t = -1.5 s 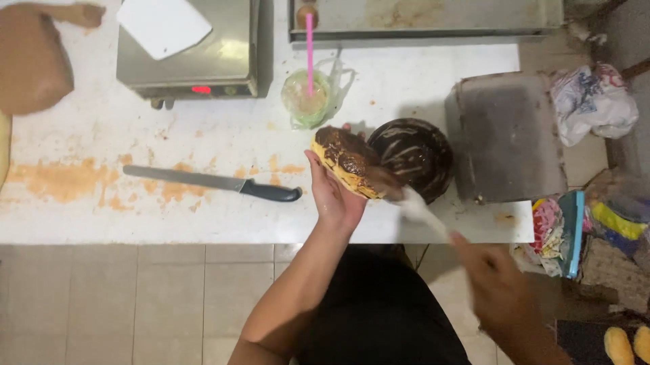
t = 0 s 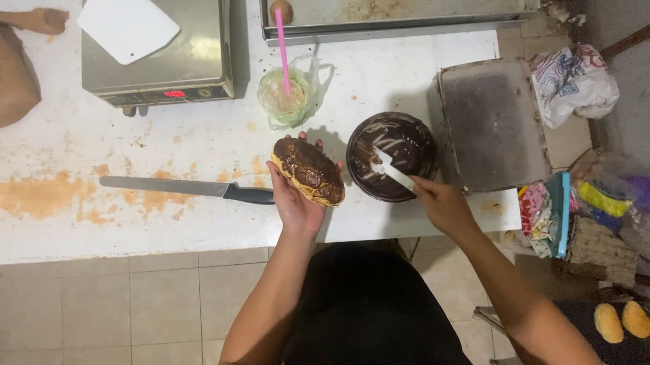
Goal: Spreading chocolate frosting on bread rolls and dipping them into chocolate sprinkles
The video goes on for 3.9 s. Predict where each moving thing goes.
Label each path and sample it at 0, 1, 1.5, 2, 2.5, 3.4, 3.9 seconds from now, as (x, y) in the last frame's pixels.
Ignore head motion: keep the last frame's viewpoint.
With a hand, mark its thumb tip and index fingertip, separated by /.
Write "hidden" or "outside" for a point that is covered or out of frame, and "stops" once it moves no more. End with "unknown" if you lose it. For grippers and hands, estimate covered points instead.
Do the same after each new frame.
chocolate-frosted bread roll: (309, 171) (350, 160) (346, 157) (362, 173) (333, 158) (338, 151) (327, 152)
white plastic spatula: (397, 174) (398, 206) (435, 192) (401, 165) (377, 189) (394, 191) (370, 187)
left hand: (266, 162)/(288, 136) (314, 145)/(352, 124) (306, 143)/(341, 121) (324, 155)/(355, 136) (300, 151)/(323, 125) (296, 144)/(323, 125) (295, 147)/(320, 127)
right hand: (419, 186)/(416, 179) (445, 237)/(437, 218) (477, 239)/(470, 211) (477, 200)/(428, 178) (421, 225)/(411, 202) (479, 217)/(418, 204) (418, 223)/(407, 194)

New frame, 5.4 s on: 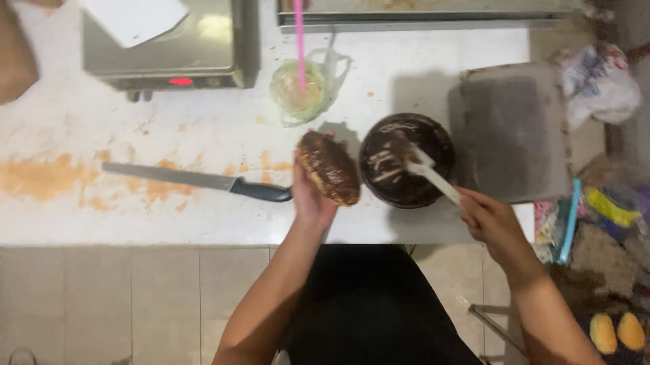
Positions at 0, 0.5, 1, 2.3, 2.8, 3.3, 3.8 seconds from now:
chocolate-frosted bread roll: (328, 168) (362, 161) (359, 161) (347, 161) (337, 156) (339, 150) (340, 143)
white plastic spatula: (431, 174) (410, 184) (422, 203) (448, 185) (396, 201) (395, 217) (413, 214)
left hand: (298, 146)/(321, 130) (330, 145)/(357, 129) (326, 143)/(347, 128) (312, 147)/(341, 128) (314, 138)/(331, 117) stops
right hand: (463, 200)/(456, 192) (496, 219)/(441, 201) (497, 240)/(465, 209) (502, 230)/(496, 199) (430, 258)/(426, 229) (427, 255)/(413, 237) (433, 264)/(431, 240)

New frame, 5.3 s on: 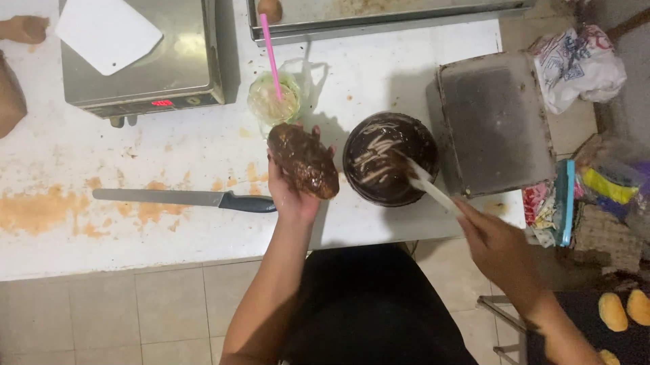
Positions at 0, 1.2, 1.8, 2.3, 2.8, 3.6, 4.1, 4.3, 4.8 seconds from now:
chocolate-frosted bread roll: (303, 161) (351, 202) (344, 209) (325, 196) (309, 175) (331, 168) (333, 175) (330, 170) (296, 166)
white plastic spatula: (431, 189) (408, 189) (449, 179) (419, 175) (389, 232) (396, 210) (396, 188) (392, 205) (422, 178)
left hand: (271, 147)/(294, 127) (321, 173)/(358, 165) (317, 177)/(358, 169) (303, 173)/(326, 157) (290, 153)/(302, 136) (308, 148)/(328, 131) (304, 153)/(323, 138) (301, 150)/(320, 135) (279, 148)/(293, 130)
right hand: (461, 223)/(454, 205) (475, 244)/(460, 211) (507, 216)/(485, 193) (459, 220)/(447, 194) (433, 277)/(421, 245) (428, 255)/(420, 229) (438, 240)/(425, 212) (429, 258)/(420, 229) (455, 217)/(444, 194)

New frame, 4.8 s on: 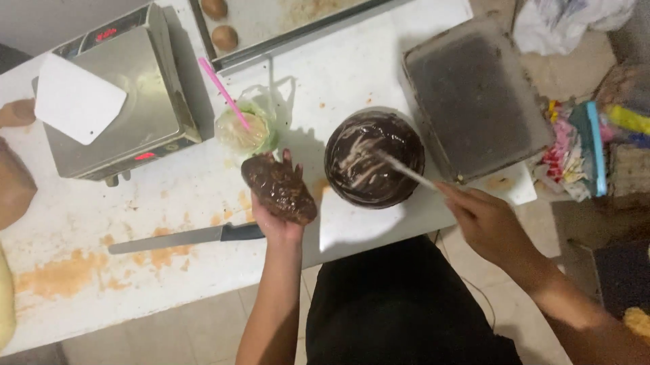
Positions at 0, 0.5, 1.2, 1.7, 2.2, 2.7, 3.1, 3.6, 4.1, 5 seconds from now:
chocolate-frosted bread roll: (278, 190) (291, 198) (326, 184) (332, 182) (309, 173) (313, 175) (306, 175) (310, 180) (309, 171) (331, 220)
white plastic spatula: (409, 172) (393, 179) (415, 197) (388, 197) (397, 225) (419, 229) (394, 237) (357, 213) (409, 209) (412, 194)
left hand: (257, 177)/(268, 154) (249, 190)/(274, 162) (295, 166)/(317, 147) (292, 164)/(319, 147) (278, 161)/(297, 138) (272, 167)/(296, 141) (263, 174)/(284, 146) (270, 178)/(283, 149) (272, 171)/(290, 147) (291, 197)/(323, 173)
right hand: (451, 207)/(437, 185) (436, 199)/(424, 185) (466, 232)/(451, 206) (447, 231)/(426, 211) (441, 259)/(429, 232) (466, 262)/(455, 233) (452, 274)/(441, 245) (448, 239)/(395, 225) (483, 239)/(445, 221) (450, 205)/(453, 177)

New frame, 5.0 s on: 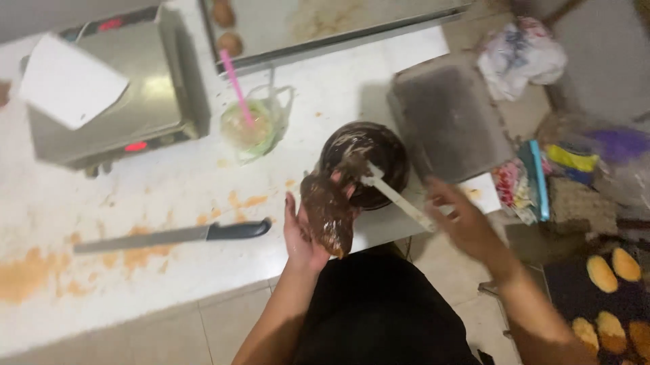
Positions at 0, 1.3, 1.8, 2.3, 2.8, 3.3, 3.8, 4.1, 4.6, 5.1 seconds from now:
chocolate-frosted bread roll: (327, 214) (356, 231) (347, 250) (341, 249) (337, 255) (323, 242) (374, 159) (448, 126) (480, 130) (445, 118)
clear rectangular container lid: (454, 120) (446, 120) (453, 116) (478, 99) (400, 72) (343, 53) (334, 61) stops
left hand: (290, 190)/(320, 170) (317, 234)/(318, 198) (308, 256)/(305, 221) (303, 262)/(300, 225) (291, 261)/(294, 221) (280, 241)/(287, 205) (342, 125)/(356, 116) (437, 76)/(428, 81) (420, 83)/(408, 68) (315, 185)/(310, 148)
right hand: (433, 202)/(434, 180) (382, 88)/(390, 90) (382, 73)/(400, 82) (405, 36)/(436, 44) unknown

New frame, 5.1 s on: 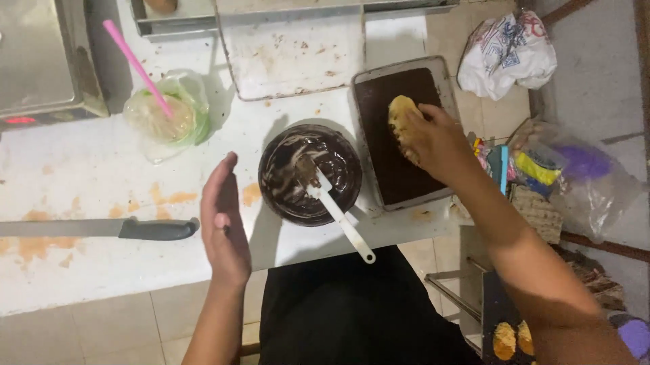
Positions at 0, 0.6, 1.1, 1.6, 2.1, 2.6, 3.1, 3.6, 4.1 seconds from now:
chocolate-frosted bread roll: (408, 130) (402, 134) (430, 131) (420, 127) (393, 114) (404, 114) (409, 125) (411, 125) (408, 134)
left hand: (214, 219)/(226, 161) (181, 237)/(200, 179) (300, 177)/(320, 149) (380, 101)/(408, 104) (353, 97)/(372, 101) (378, 87)/(377, 85) (381, 101)/(380, 103) (389, 99)/(393, 105) (388, 101)/(394, 111)
right hand: (404, 143)/(407, 110) (393, 161)/(402, 125) (453, 138)/(443, 125) (465, 124)/(438, 118) (397, 163)/(410, 147) (430, 142)/(443, 117) (453, 108)/(450, 87) (414, 175)/(419, 163) (427, 104)/(420, 96)

